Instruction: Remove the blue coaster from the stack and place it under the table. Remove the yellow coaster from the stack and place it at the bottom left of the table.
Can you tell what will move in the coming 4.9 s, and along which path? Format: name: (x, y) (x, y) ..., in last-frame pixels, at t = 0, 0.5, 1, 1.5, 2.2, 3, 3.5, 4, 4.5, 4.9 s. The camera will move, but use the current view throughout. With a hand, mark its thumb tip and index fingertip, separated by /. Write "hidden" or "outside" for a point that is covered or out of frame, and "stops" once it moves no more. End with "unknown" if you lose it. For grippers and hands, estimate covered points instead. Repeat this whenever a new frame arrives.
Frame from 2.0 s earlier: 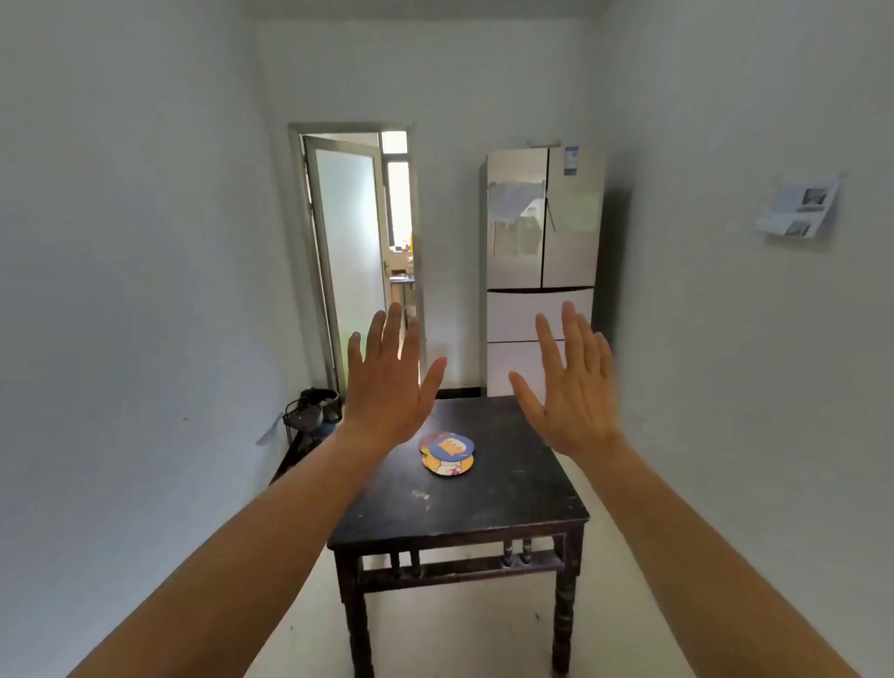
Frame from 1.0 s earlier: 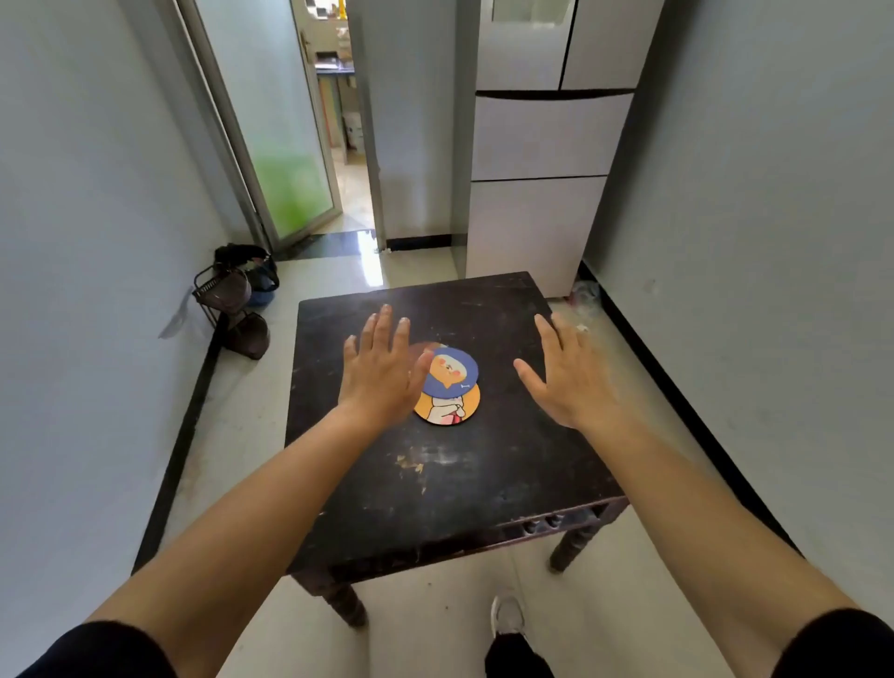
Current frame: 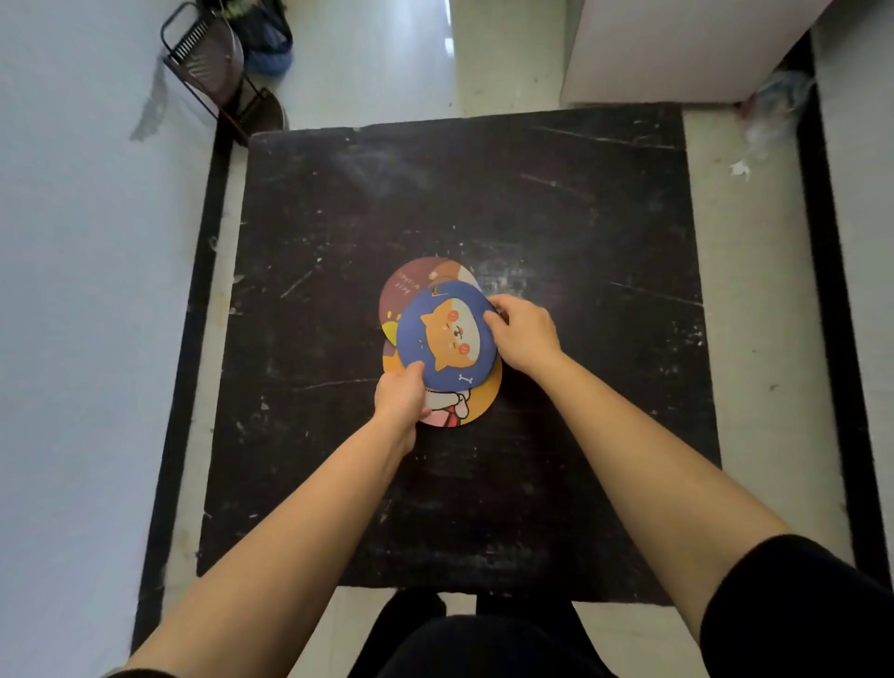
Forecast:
blue dog coaster: (448, 335) (415, 385) (419, 538) (435, 517) (439, 523) stops
left hand: (417, 365)/(426, 370) (390, 432)/(380, 402) (364, 536)/(357, 507) (384, 532)/(383, 516) (389, 547)/(396, 515) (233, 607)/(201, 464) outside/(395, 609) outside outside (859, 87)/(712, 65)
right hand: (489, 309)/(485, 302) (476, 403)/(475, 387) (478, 549)/(482, 542) (488, 543)/(509, 506) (492, 562)/(504, 512) (540, 647)/(673, 572) outside outside outside outside

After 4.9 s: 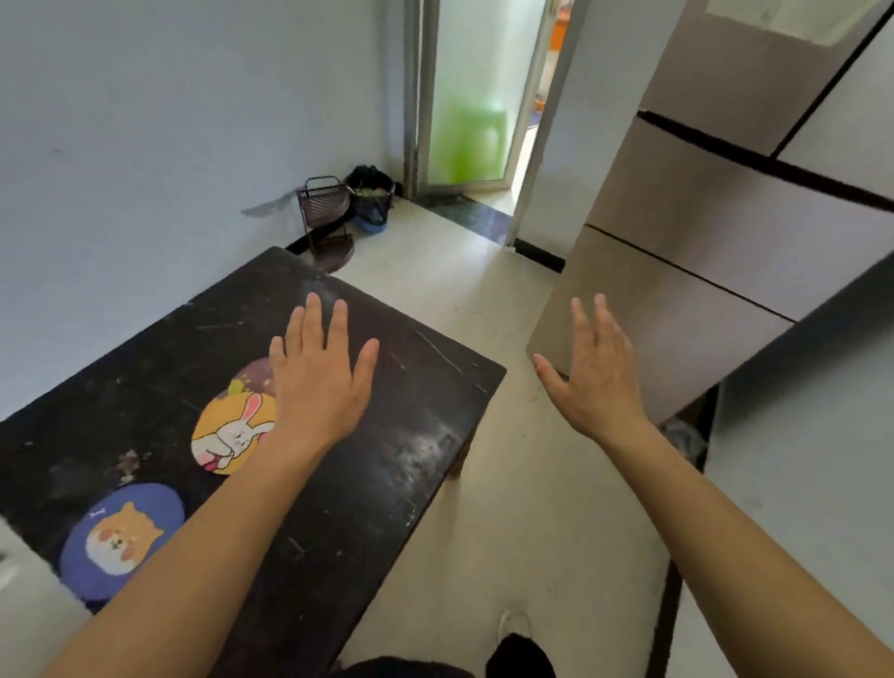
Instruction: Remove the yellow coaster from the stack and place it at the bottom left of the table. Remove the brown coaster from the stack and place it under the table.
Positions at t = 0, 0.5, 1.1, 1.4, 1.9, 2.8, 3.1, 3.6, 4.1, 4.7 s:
yellow rabbit coaster: (233, 432) (233, 432) (233, 432) (243, 434) (272, 409) (359, 483) (365, 488) stops
left hand: (368, 342)/(335, 306) (261, 401)/(209, 406) (215, 446)/(187, 457) (214, 453)/(176, 468) (230, 421)/(230, 411) (352, 520)/(339, 513) (358, 528)/(337, 523) (364, 524)/(348, 524) (180, 305)/(121, 292) (327, 137)/(268, 103)
right hand: (539, 355)/(582, 301) (388, 311)/(384, 277) (278, 409)/(276, 395) (264, 407)/(266, 408) (281, 364)/(275, 365) (403, 448)/(380, 434) (410, 456)/(373, 451) (401, 456)/(378, 449) (272, 254)/(262, 219) (402, 130)/(399, 78)

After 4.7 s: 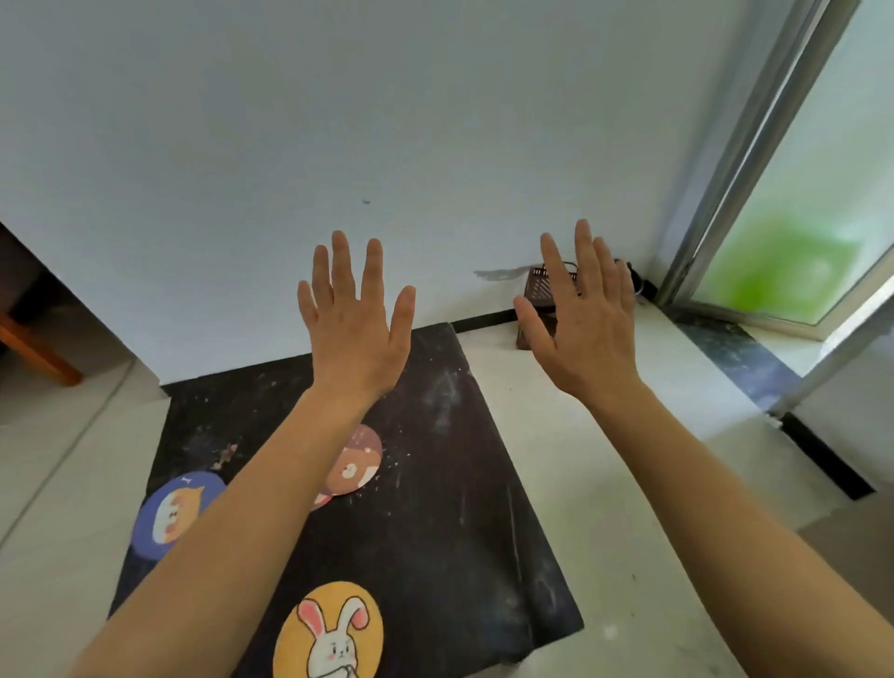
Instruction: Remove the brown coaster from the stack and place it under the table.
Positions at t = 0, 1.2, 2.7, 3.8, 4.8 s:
brown bear coaster with sun: (355, 459) (355, 459) (355, 459) (352, 453) (446, 440)
left hand: (407, 289)/(371, 241) (563, 183)/(529, 162) (349, 456)/(332, 487) (371, 472)/(367, 502) (466, 465)/(452, 484)
right hand: (524, 297)/(552, 236) (621, 174)/(628, 133) (355, 411)/(330, 395) (368, 415)/(356, 423) (443, 404)/(423, 417)

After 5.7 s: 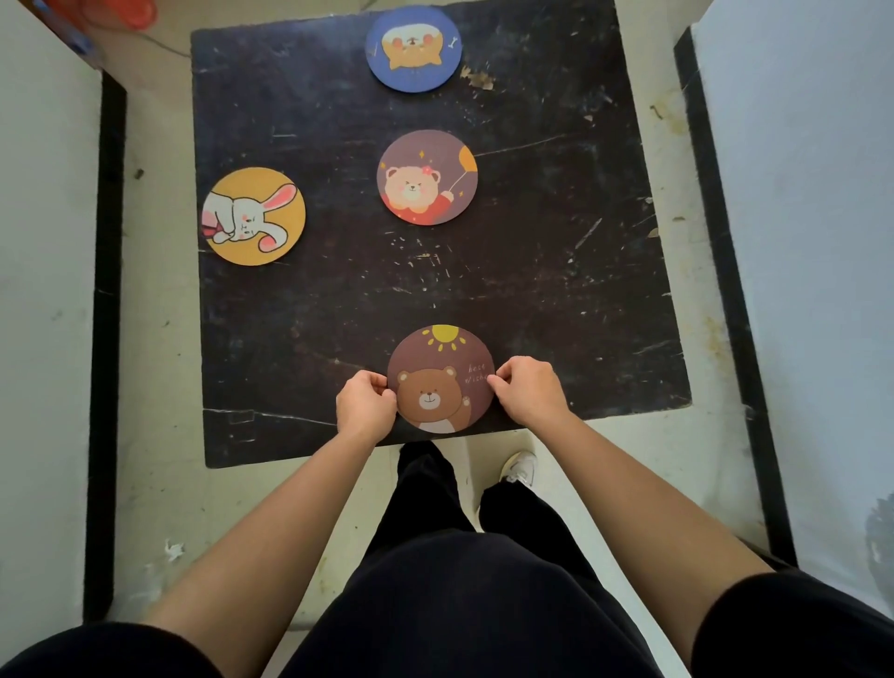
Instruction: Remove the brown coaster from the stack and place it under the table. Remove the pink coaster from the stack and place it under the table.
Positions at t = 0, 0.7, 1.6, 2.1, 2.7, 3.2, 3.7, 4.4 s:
pink bear coaster with balloon: (427, 178) (427, 178) (427, 178) (427, 178) (427, 178) (424, 180) (521, 142) (600, 174)
left hand: (386, 391)/(382, 381) (402, 52)/outside (813, 122)/(736, 68) (652, 23)/(575, 20) (470, 167)/(425, 208) (414, 204)/(373, 225) (524, 192)/(516, 184) (637, 218)/(617, 227)
right hand: (489, 374)/(495, 385) (619, 52)/outside outside outside (478, 31)/outside (448, 148)/(438, 151) (516, 106)/(508, 116) (605, 134)/(565, 131)

